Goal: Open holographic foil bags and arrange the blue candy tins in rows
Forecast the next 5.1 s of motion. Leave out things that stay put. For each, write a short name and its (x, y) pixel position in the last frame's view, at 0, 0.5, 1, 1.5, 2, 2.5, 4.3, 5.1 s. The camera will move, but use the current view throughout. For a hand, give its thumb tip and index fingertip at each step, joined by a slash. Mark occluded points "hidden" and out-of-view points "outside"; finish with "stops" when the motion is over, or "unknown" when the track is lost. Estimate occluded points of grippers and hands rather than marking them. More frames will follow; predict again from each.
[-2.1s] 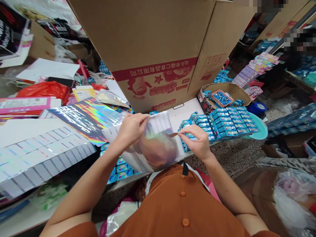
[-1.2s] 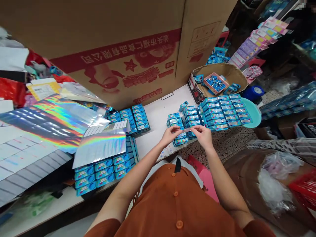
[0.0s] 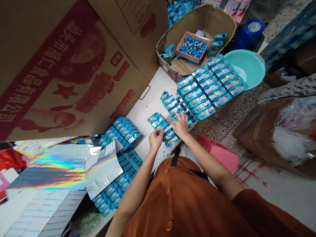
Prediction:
holographic sticker sheet: (103, 169) (103, 169) (103, 169) (103, 169) (103, 169) (103, 169) (132, 158) (147, 169)
left hand: (164, 130)/(163, 131) (164, 131)/(163, 131) (164, 130)/(163, 131) (164, 131)/(163, 131) (164, 132)/(164, 132) (163, 132)/(158, 130) (86, 204)/(92, 180) (90, 227)/(83, 220)
right hand: (173, 123)/(172, 126) (173, 124)/(172, 126) (174, 123)/(173, 125) (173, 124)/(173, 126) (170, 126)/(171, 125) (167, 128)/(169, 125) (113, 194)/(92, 180) (109, 217)/(114, 202)

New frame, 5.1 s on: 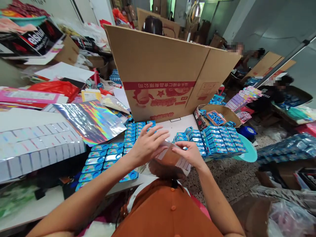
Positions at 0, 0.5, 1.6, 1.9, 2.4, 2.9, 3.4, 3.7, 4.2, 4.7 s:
holographic sticker sheet: (168, 160) (171, 163) (148, 167) (155, 164) (164, 169) (155, 167) (147, 173) (145, 174) (125, 157) (121, 154)
narrow holographic sticker strip: hidden hidden hidden hidden hidden hidden hidden hidden (165, 154) (190, 146)
left hand: (164, 146)/(169, 138) (171, 146)/(171, 148) (167, 142)/(167, 147) (163, 144)/(164, 147) (162, 153)/(164, 153) (164, 151)/(165, 152) (162, 150)/(163, 152) (164, 149)/(164, 152) (135, 129)/(134, 130) (166, 141)/(166, 139)
right hand: (173, 149)/(173, 147) (174, 149)/(174, 145) (168, 148)/(169, 138) (166, 152)/(167, 147) (165, 155)/(166, 160) (167, 152)/(165, 149) (167, 155)/(162, 149) (168, 156)/(163, 151) (173, 155)/(171, 155) (194, 145)/(193, 146)

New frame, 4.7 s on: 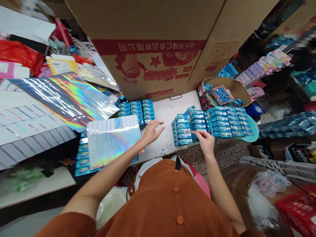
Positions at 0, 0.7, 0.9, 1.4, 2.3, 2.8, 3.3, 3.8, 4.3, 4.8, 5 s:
holographic sticker sheet: (115, 140) (115, 140) (115, 140) (115, 140) (115, 140) (115, 140) (115, 140) (118, 143) (133, 149) (144, 151) (143, 152)
narrow holographic sticker strip: (192, 132) (189, 124) (188, 124) (187, 124) (186, 125) (186, 125) hidden hidden hidden hidden hidden
left hand: (164, 127)/(164, 124) (185, 123)/(184, 123) (184, 123)/(184, 123) (183, 124)/(182, 123) (183, 124)/(184, 122) (183, 124)/(182, 120) (165, 118)/(164, 115) (114, 122)/(109, 120) (136, 128)/(139, 129) (141, 140)/(147, 137) (142, 139)/(145, 138)
right hand: (196, 132)/(196, 132) (194, 123)/(193, 125) (193, 124)/(191, 125) (192, 124)/(190, 125) (189, 124)/(189, 125) (193, 124)/(191, 122) (191, 126)/(188, 123) (189, 131)/(189, 127) (158, 131)/(156, 123) (150, 140)/(150, 142) (151, 138)/(147, 135)

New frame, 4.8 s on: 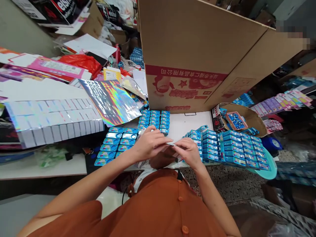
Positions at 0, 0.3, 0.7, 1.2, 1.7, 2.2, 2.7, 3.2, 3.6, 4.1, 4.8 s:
holographic sticker sheet: (160, 157) (159, 157) (158, 161) (142, 147) (121, 140) (121, 140) (121, 140) (121, 140) (121, 140) (121, 140) (126, 141)
narrow holographic sticker strip: hidden hidden hidden (164, 151) (200, 141) (204, 137) (200, 136) (200, 137) (199, 137) (197, 137) hidden
left hand: (168, 145)/(171, 143) (169, 144)/(170, 144) (169, 143)/(169, 146) (156, 125)/(155, 126) (163, 126)/(163, 122) (202, 136)/(198, 136) (198, 135)/(196, 135) (197, 135)/(195, 136) (196, 135)/(195, 136) (194, 136)/(192, 133) (137, 123)/(138, 122)
right hand: (172, 147)/(172, 148) (174, 145)/(171, 142) (175, 148)/(172, 144) (171, 156)/(167, 155) (205, 142)/(204, 141) (210, 137)/(208, 137) (206, 137)/(207, 135) (205, 138)/(205, 136) (202, 138)/(203, 136) (204, 139)/(202, 139) (209, 146)/(209, 145)

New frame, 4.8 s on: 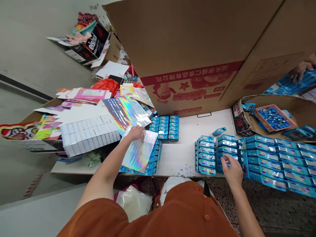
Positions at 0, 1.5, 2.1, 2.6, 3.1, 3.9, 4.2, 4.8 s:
holographic sticker sheet: (137, 149) (152, 174) (152, 176) (151, 177) (150, 177) (147, 177) (153, 161) (131, 142)
narrow holographic sticker strip: hidden hidden hidden hidden hidden hidden (151, 171) (213, 155)
left hand: (144, 132)/(145, 131) (160, 167)/(162, 167) (162, 170)/(164, 169) (162, 174)/(165, 173) (158, 169)/(160, 168) (156, 165)/(156, 165) (151, 150)/(153, 149) (175, 141)/(176, 139)
right hand: (222, 158)/(223, 155) (168, 171)/(161, 164) (171, 175)/(162, 171) (166, 172)/(165, 173) (164, 171)/(161, 165) (163, 172)/(158, 167) (158, 177)/(153, 175) (216, 157)/(218, 153)

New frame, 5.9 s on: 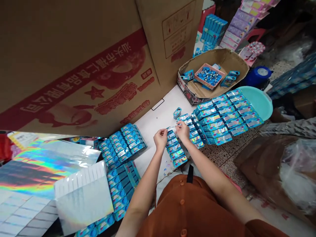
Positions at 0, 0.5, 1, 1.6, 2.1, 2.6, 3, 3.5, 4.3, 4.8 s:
left hand: (167, 130)/(167, 130) (167, 131)/(167, 131) (167, 131)/(164, 129) (163, 132)/(159, 135) unknown
right hand: (176, 126)/(176, 124) (174, 128)/(173, 126) (171, 127)/(170, 125) (172, 126)/(170, 127) (202, 163)/(198, 160) (197, 182)/(196, 185) (186, 178)/(190, 180) (201, 167)/(207, 169) (196, 168)/(200, 167) (202, 166)/(205, 164)

